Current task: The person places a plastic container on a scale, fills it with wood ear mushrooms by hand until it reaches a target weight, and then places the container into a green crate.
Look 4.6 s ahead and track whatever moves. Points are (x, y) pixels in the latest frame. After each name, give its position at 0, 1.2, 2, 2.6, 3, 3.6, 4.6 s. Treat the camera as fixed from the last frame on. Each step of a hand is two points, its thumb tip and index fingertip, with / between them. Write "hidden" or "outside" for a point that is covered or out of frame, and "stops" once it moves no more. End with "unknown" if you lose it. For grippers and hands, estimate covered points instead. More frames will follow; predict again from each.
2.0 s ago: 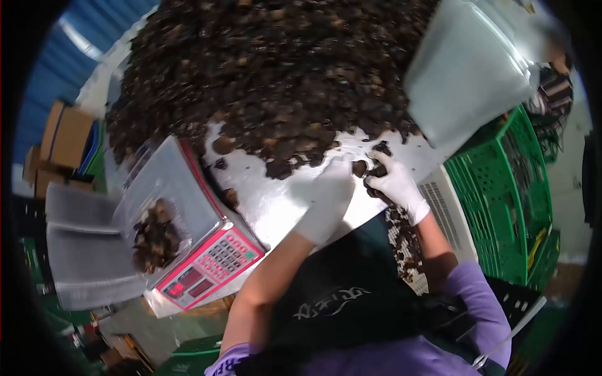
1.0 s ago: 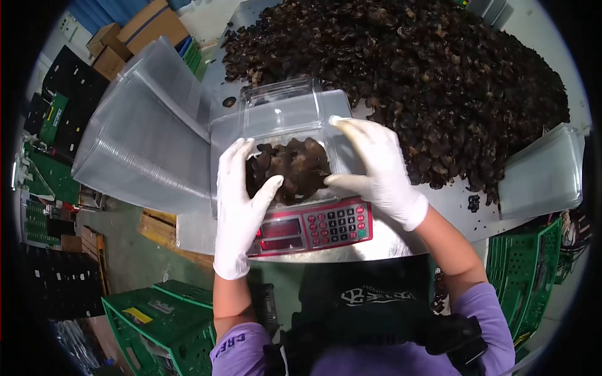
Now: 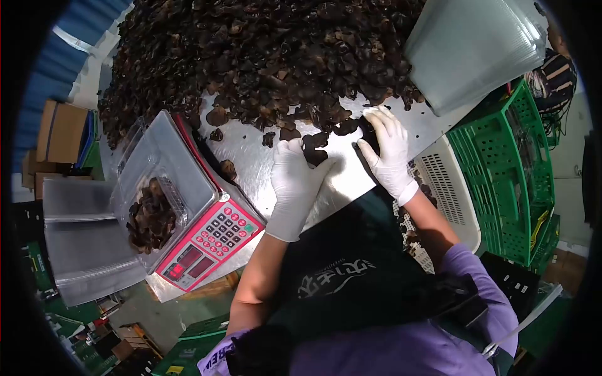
small bunch of wood ear mushrooms: (313, 150) (297, 150) (146, 216) (137, 229) hidden hidden hidden
few wood ear mushroom pieces: hidden hidden (326, 114) (154, 183) (158, 145) (161, 140) (201, 127)
left hand: (330, 162)/(303, 145) (300, 151)/(278, 136) (156, 205)/(148, 200) (124, 240)/(114, 228) (122, 259)/(111, 249) (128, 270)/(118, 264) (43, 271)/(39, 266)
right hand: (358, 143)/(367, 114) (293, 120)/(292, 115) (328, 115)/(328, 107) (150, 197)/(149, 190) (131, 182)/(129, 169) (146, 165)/(136, 148) (238, 168)/(224, 161)

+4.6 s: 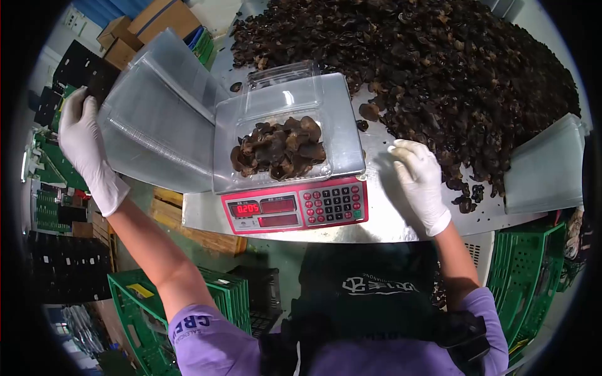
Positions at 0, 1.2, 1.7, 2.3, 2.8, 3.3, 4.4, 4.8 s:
clear plastic clamshell container: (281, 130) (280, 128) (298, 146) (303, 164) (178, 236) (139, 355) hidden hidden
left hand: (93, 97)/(92, 88) (225, 110)/(227, 110) (227, 117)/(242, 130) (279, 220)/(269, 210) (171, 305)/(156, 280) (151, 375)/(149, 373) unknown
right hand: (397, 164)/(394, 151) (339, 176)/(333, 156) (373, 145)/(354, 152) (353, 180)/(351, 170) (323, 232)/(310, 199) (288, 233)/(280, 232) unknown

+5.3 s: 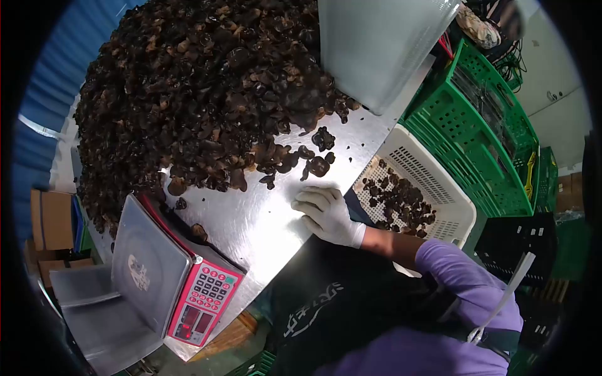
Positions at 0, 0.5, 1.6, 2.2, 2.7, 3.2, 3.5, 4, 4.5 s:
clear plastic clamshell container: hidden (131, 273) hidden (141, 281) stops
left hand: (86, 350)/(79, 336) (152, 308)/(140, 300) (68, 173)/(90, 77) (272, 244)/(264, 222) (278, 224)/(270, 210) (277, 214)/(265, 207) (275, 206)/(258, 193) (268, 202)/(263, 197) (288, 207)/(275, 201)
right hand: (306, 218)/(295, 206) (312, 182)/(313, 149) (314, 179)/(314, 154) (315, 140)/(309, 134) (374, 153)/(374, 151) (288, 129)/(287, 122) (333, 140)/(334, 138) (314, 145)/(313, 131) (321, 180)/(315, 166)

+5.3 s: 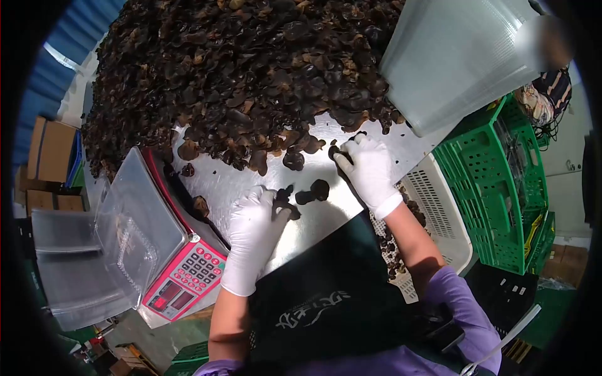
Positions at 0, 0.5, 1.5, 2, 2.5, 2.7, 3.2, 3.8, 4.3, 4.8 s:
left hand: (284, 210)/(274, 197) (295, 181)/(284, 173) (287, 190)/(289, 170) (284, 192)/(276, 171) (284, 172)/(274, 159) (272, 186)/(265, 172) (275, 198)/(267, 185) (251, 196)/(251, 187) (252, 194)/(252, 180) (276, 149)/(270, 144)
right hand: (342, 155)/(348, 151) (348, 182)/(351, 165) (369, 179)/(364, 170) (324, 156)/(316, 146) (335, 162)/(325, 150) (326, 167)/(312, 152) (360, 175)/(347, 171) (329, 202)/(334, 189) (313, 180)/(304, 172) (388, 185)/(389, 182)

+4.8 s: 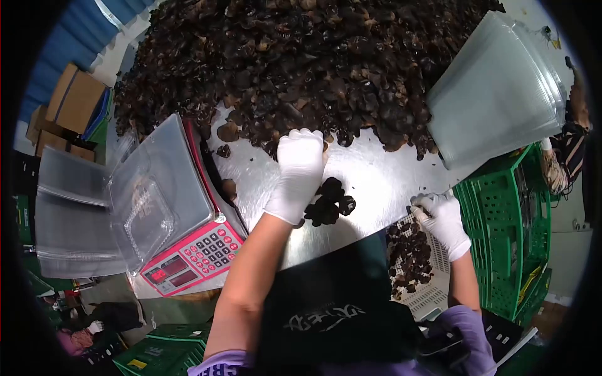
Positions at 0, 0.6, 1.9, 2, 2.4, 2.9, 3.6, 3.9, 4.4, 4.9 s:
large handful of wood ear mushrooms: (326, 202) (326, 202) (326, 202) (326, 202) (326, 202) (326, 202) (317, 178) (319, 169) (276, 169) (123, 221)
left hand: (319, 152)/(314, 145) (292, 126)/(299, 105) (280, 167)/(274, 157) (277, 159)/(265, 148) (259, 145)/(255, 130) (282, 193)/(273, 170) (322, 210)/(280, 145) (316, 188)/(306, 143) (271, 170)/(267, 142) (141, 242)/(110, 200)
right hand: (414, 208)/(416, 205) (341, 164)/(351, 167) (298, 135)/(293, 123) (309, 130)/(305, 116) (378, 157)/(376, 137) (351, 160)/(351, 135) (340, 205)/(333, 130) (330, 192)/(321, 138) (282, 184)/(265, 139) (148, 234)/(125, 198)

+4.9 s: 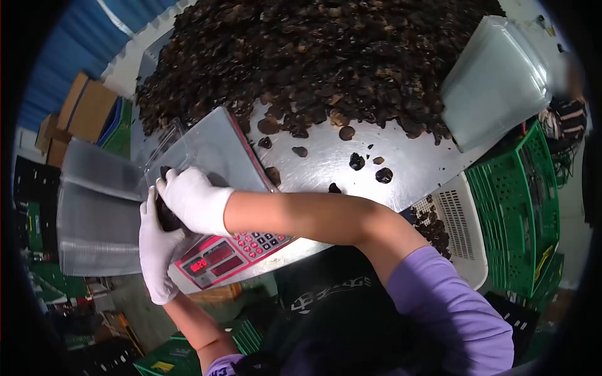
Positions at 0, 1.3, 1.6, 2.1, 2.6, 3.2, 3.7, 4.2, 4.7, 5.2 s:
small bunch of wood ear mushrooms: hidden (348, 142) (311, 152) (195, 190) (179, 192) hidden hidden hidden hidden hidden
few wood ear mushroom pieces: (382, 173) (385, 170) (388, 169) (318, 158) (208, 214) (208, 214) hidden hidden hidden hidden
left hand: (186, 229)/(153, 188) (352, 141)/(344, 137) (302, 148)/(303, 145) (204, 183)/(194, 174) (141, 184)/(140, 174) (153, 197)/(157, 176) (337, 211)/(335, 193) (348, 191)/(339, 187) (305, 163)/(299, 154) (322, 105)/(316, 94)
right hand: (196, 219)/(171, 185) (380, 179)/(383, 165) (384, 174)/(387, 167) (302, 171)/(300, 164) (202, 164)/(194, 147) (356, 145)/(353, 131) (338, 164)/(331, 149) (348, 142)/(349, 134) (387, 141)/(383, 135) (426, 175)/(428, 166)

